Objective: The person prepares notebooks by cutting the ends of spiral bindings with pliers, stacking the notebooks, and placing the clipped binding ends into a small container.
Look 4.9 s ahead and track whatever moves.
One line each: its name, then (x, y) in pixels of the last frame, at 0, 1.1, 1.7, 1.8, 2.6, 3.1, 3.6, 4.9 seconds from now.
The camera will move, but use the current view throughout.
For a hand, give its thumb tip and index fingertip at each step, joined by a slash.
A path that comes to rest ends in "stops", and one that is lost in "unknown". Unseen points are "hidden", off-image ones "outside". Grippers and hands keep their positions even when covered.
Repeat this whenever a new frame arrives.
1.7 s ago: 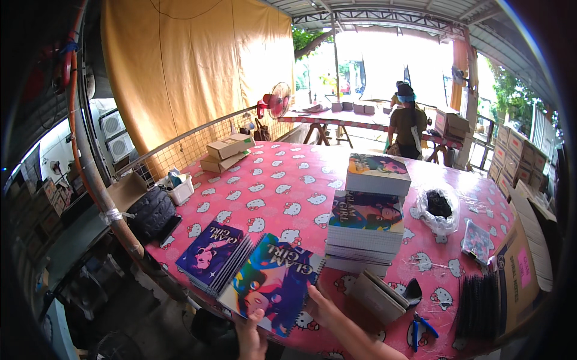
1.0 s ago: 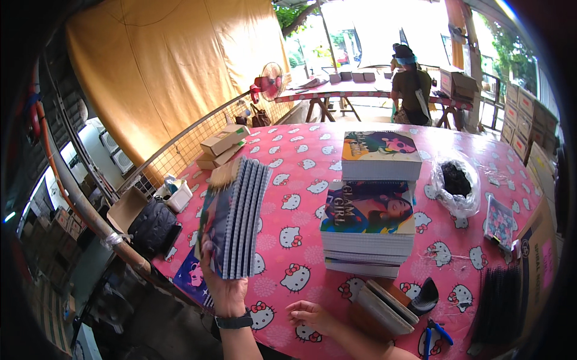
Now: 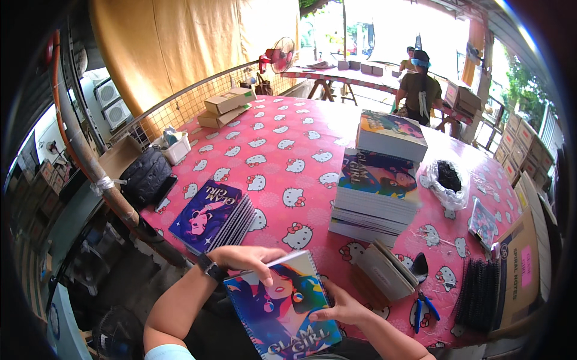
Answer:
stack of colorful spiral notebooks: (282, 308) (292, 261) (285, 226) (281, 215) (277, 137) (287, 139) stops
left hand: (270, 287)/(293, 262) (222, 265)/(258, 255) (257, 250)/(249, 238) (247, 237)/(247, 230) (265, 139)/(266, 144) (275, 142)/(275, 148) (274, 134)/(269, 139) (346, 179)/(337, 168)
right hand: (310, 317)/(310, 281) (307, 277)/(306, 265) (310, 271)/(296, 259) (304, 278)/(292, 267) (294, 293)/(296, 291) (303, 284)/(297, 275) (288, 297)/(279, 290) (413, 187)/(411, 192)

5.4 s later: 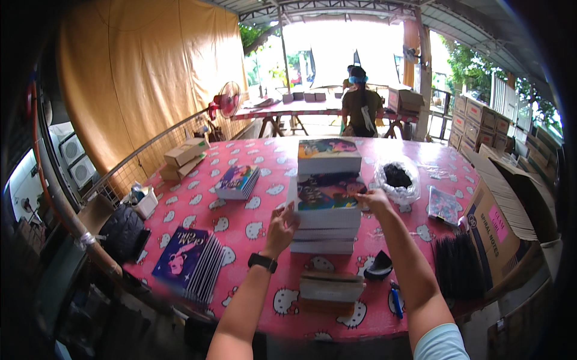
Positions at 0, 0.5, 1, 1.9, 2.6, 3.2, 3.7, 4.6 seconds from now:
colorful Glam Girl notebook: (328, 194) (330, 189) (341, 193) (336, 200) (336, 222) (344, 264) (332, 276) (327, 275)
left hand: (296, 222)/(292, 201) (291, 219)/(284, 200) (294, 211)/(290, 202) (293, 221)/(294, 208) (295, 248)/(283, 228) (304, 278)/(300, 261) (285, 266)/(279, 256) (368, 290)/(359, 269)
right hand: (352, 194)/(359, 199) (355, 194)/(363, 195) (374, 197)/(377, 197) (369, 204)/(366, 203) (371, 224)/(369, 211) (369, 287)/(370, 277) (361, 274)/(360, 267) (379, 279)/(376, 271)

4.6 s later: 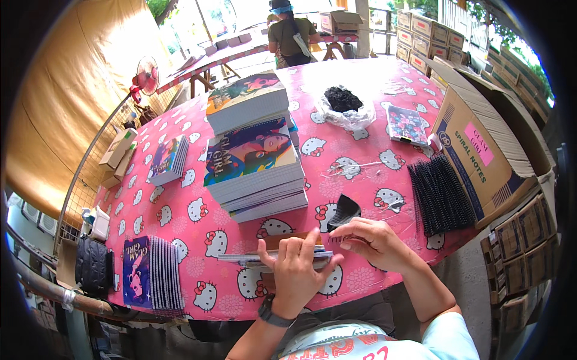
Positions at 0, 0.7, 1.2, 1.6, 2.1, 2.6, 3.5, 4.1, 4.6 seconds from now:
black curved tool: (343, 212) (343, 212) (335, 216) (329, 215) (345, 249) (317, 250) (292, 245) (271, 229) (306, 212)
black spiral coil: (353, 240) (365, 252) (358, 268) (358, 268) (368, 277) (337, 268) (290, 279) (275, 263) (282, 256)
left hand: (335, 256)/(316, 234) (321, 260)/(317, 249) (327, 259)/(327, 248) (335, 259)/(329, 238) (312, 261)/(300, 246) (305, 259)/(288, 236) (250, 253)/(241, 238) (247, 250)/(238, 237) (246, 247)/(244, 237)
right hand: (343, 246)/(336, 237) (338, 254)/(327, 242) (342, 234)/(335, 208) (328, 229)/(333, 205) (353, 253)/(336, 247) (339, 253)/(317, 249) (311, 246)/(287, 244) (275, 233)/(268, 232) (311, 225)/(305, 209)

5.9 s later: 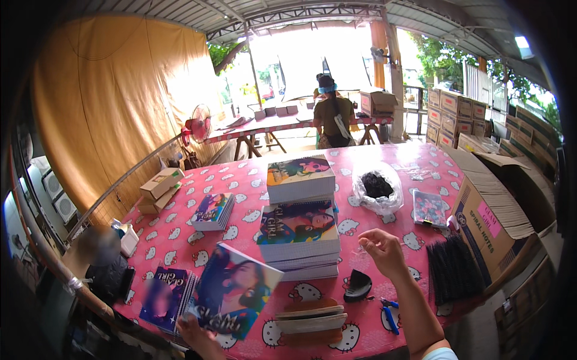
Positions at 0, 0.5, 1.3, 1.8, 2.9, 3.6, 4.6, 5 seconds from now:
colorful Glam Girl notebook: (232, 292) (244, 315) (234, 316) stops
colorful Glam Girl notebook: (298, 223) (303, 219) (295, 225) (297, 218) (306, 299) (311, 303) (318, 317) (316, 316)
black spiral coil: (200, 279) (224, 312) (215, 310) stops
left hand: (194, 320)/(191, 315) (273, 326)/(258, 313) (276, 319)/(265, 309) (263, 260)/(256, 242) (266, 309)/(260, 297) (272, 317)/(261, 306) (276, 304)/(280, 309) (270, 302)/(281, 309)
right hand: (361, 243)/(361, 235) (336, 229)/(340, 234) (302, 251)/(302, 230) (298, 237)/(299, 230) (351, 306)/(349, 296) (346, 311)/(347, 305) (421, 266)/(434, 258) (422, 267)/(432, 258)

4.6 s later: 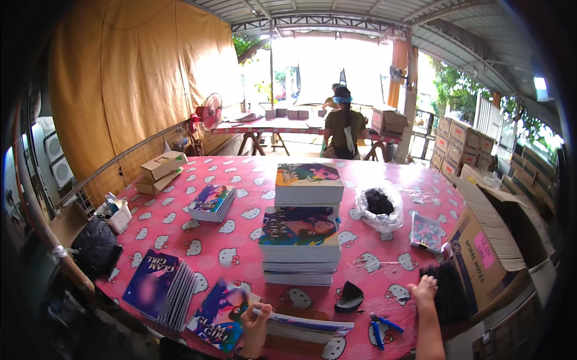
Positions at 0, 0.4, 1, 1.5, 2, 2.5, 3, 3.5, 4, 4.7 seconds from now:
colorful Glam Girl notebook: (308, 324) (307, 324) (295, 323) (292, 320) (292, 320) (295, 319) (290, 322) (291, 318) (294, 323) (295, 326)
black curved tool: (349, 297) (349, 297) (349, 297) (349, 297) (349, 297) (349, 297) (346, 298) (358, 318) (351, 314) (333, 309)
black spiral coil: hidden (426, 274) (427, 263) (378, 315) (367, 324) (366, 329) (364, 342) (366, 339) (350, 336) (344, 335)
left hand: (266, 306)/(269, 311) (261, 304)/(270, 312) (248, 298)/(258, 303) (344, 325)/(329, 321) (332, 332)/(335, 323) (338, 331)/(339, 322) (344, 337)/(344, 325) (343, 333)/(342, 324) (323, 334)/(326, 316) (310, 329)/(307, 313)
right hand: (410, 286)/(424, 280) (410, 287)/(421, 280) (431, 274)/(429, 256) (371, 322)/(365, 309) (352, 326)/(349, 319) (349, 332)/(344, 316) (343, 315)/(345, 289) (382, 312)/(352, 313) (369, 320)/(351, 315) (340, 320)/(331, 310)

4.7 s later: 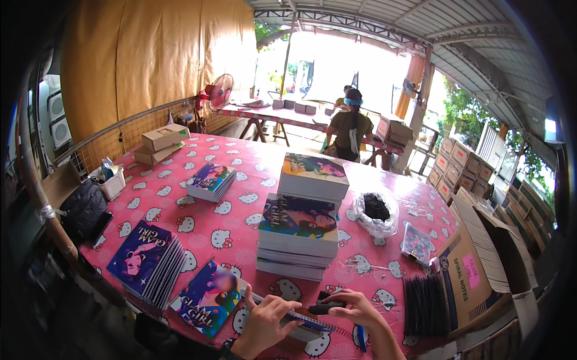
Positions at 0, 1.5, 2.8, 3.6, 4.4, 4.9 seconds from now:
colorful Glam Girl notebook: (287, 317) (292, 316) (298, 317) (316, 319) (195, 264) (204, 304)
black curved tool: (326, 304) (297, 303) (316, 284) (341, 291) stops
black spiral coil: (338, 330) (328, 328) (301, 314) (327, 310) (188, 239) (219, 322)
wooden notebook holder: (290, 331) (290, 331) (290, 331) (290, 331) (290, 331) (307, 321)
left hand: (301, 322)/(301, 305) (254, 301)/(250, 286) (258, 301)/(259, 291) (312, 313)/(315, 306) (136, 269)/(134, 253) (230, 277)/(235, 265)
right hand: (333, 316)/(323, 305) (307, 302)/(297, 295) (313, 301)/(322, 283) (319, 315)/(327, 304) (314, 331)/(323, 305) (340, 325)/(332, 303)

